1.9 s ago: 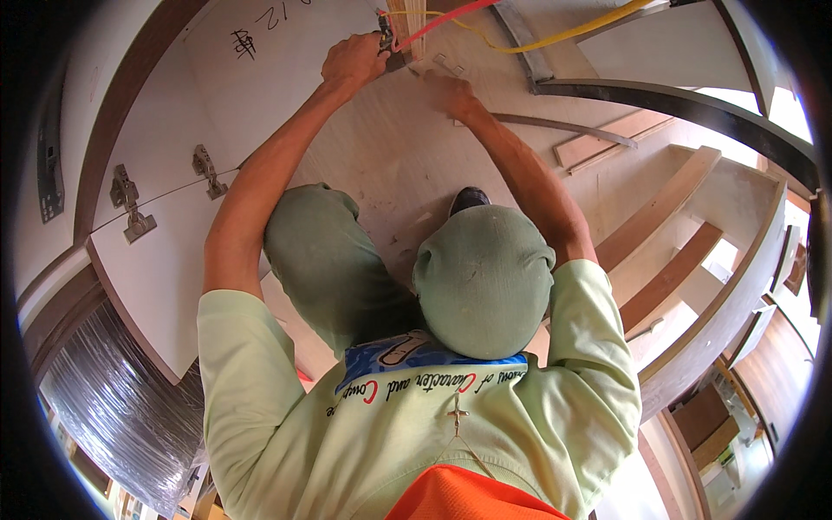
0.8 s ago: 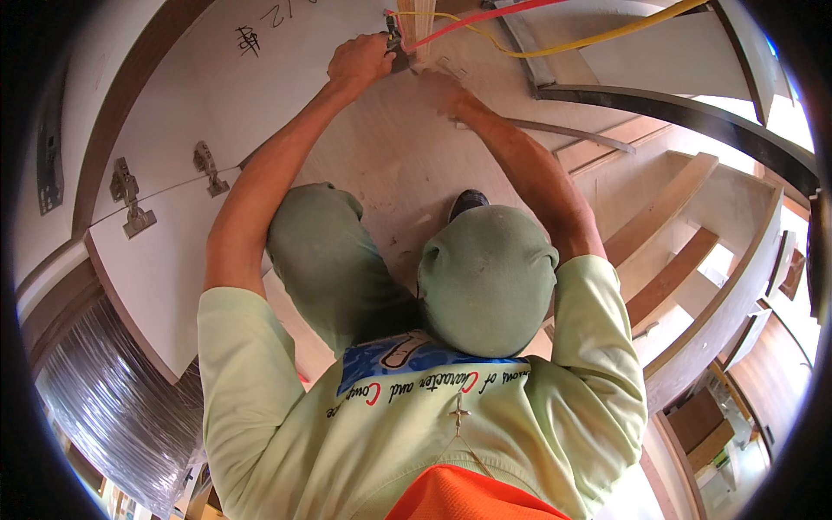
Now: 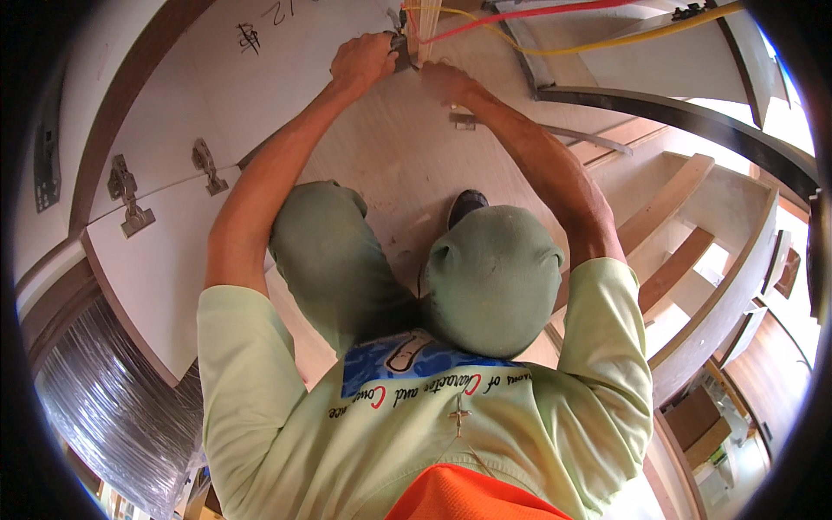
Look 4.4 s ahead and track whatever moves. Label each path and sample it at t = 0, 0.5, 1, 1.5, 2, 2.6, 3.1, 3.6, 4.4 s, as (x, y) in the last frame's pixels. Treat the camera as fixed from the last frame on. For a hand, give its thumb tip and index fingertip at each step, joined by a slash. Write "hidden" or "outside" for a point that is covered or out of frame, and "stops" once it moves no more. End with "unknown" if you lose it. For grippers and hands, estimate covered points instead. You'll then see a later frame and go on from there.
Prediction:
right hand: (426, 84)/(430, 83) (435, 80)/(437, 76) (442, 94)/(445, 93) (429, 90)/(435, 81) stops

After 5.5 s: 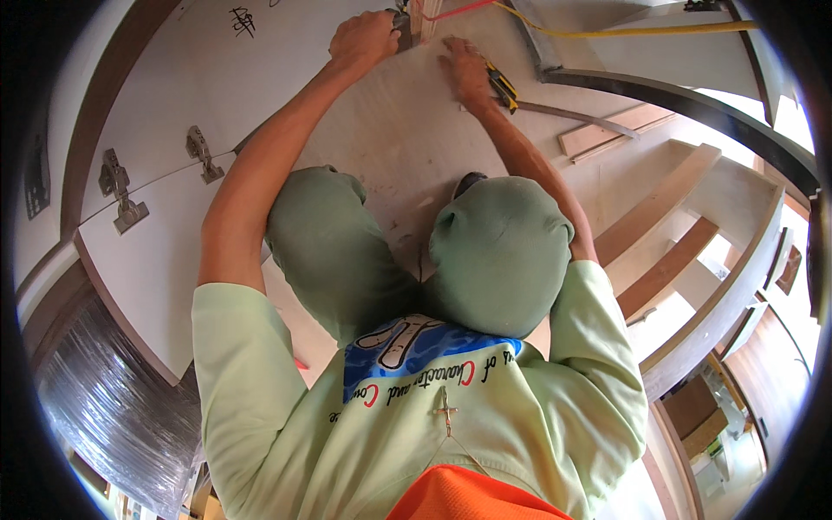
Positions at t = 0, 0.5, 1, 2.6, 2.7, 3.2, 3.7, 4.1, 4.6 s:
yellow and black utility knife: (499, 84) (499, 84) (499, 84) (499, 84) (499, 84) (499, 84) (489, 78) (476, 81) (436, 90)
flat metal scraper: (402, 29) (399, 31) (399, 32) (382, 41) stops
left hand: (395, 35)/(382, 32) (394, 37)/(381, 33) (394, 34)/(383, 29) (379, 46)/(365, 40) (378, 46)/(366, 40) (378, 39)/(367, 33) stops
right hand: (442, 59)/(450, 44) (415, 47)/(420, 40) (406, 54)/(413, 44) (416, 51)/(425, 47) (416, 47)/(424, 44) (415, 45)/(421, 46) (440, 52)/(461, 39) (467, 69)/(480, 59) (423, 64)/(423, 79)

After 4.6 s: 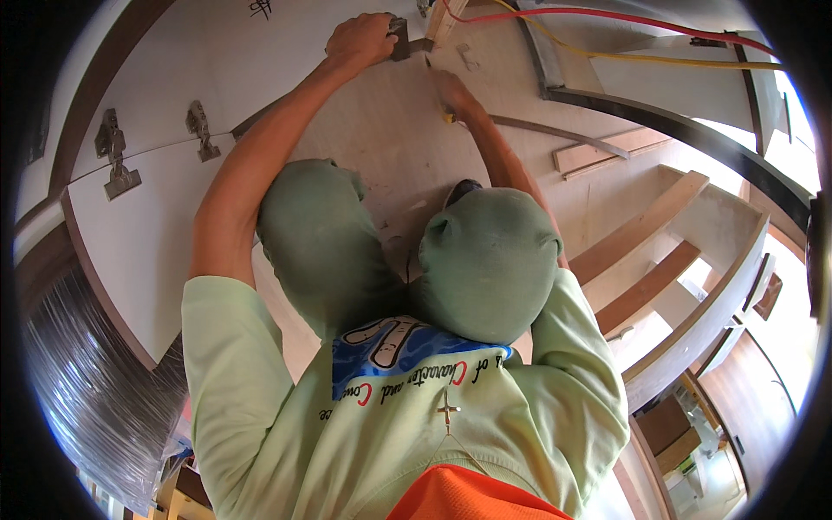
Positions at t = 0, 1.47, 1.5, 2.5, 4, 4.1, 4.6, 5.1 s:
yellow and black utility knife: (443, 95) (443, 89) (442, 89) (455, 110) (448, 124) (448, 124) (462, 110) (437, 95)
right hand: (431, 69)/(428, 83) (426, 58)/(427, 76) (426, 57)/(426, 76) (433, 87)/(442, 88) (428, 41)/(430, 41) (429, 39)/(431, 40) (432, 112)/(445, 98) (427, 70)/(422, 86)

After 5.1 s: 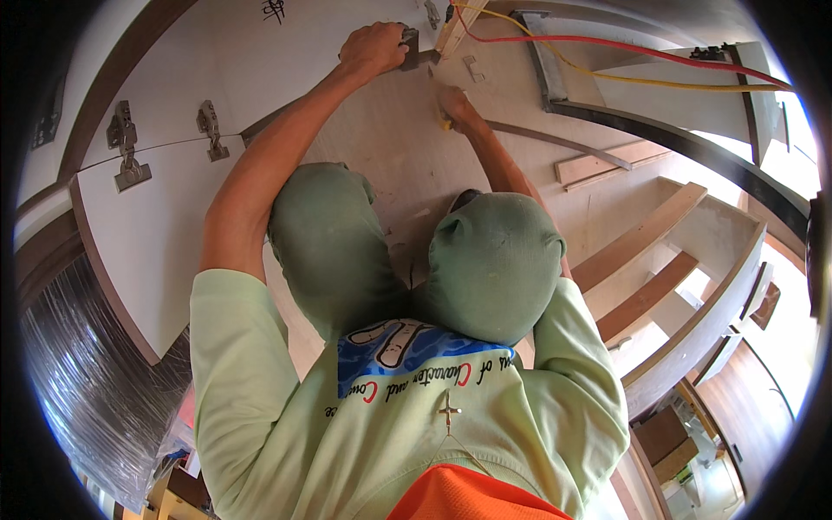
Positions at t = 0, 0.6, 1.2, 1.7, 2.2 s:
yellow and black utility knife: (443, 105) (447, 97) (451, 83) stops
right hand: (434, 81)/(429, 96) (437, 75)/(431, 89) (431, 67)/(429, 78) (432, 63)/(430, 78) (440, 63)/(440, 75)

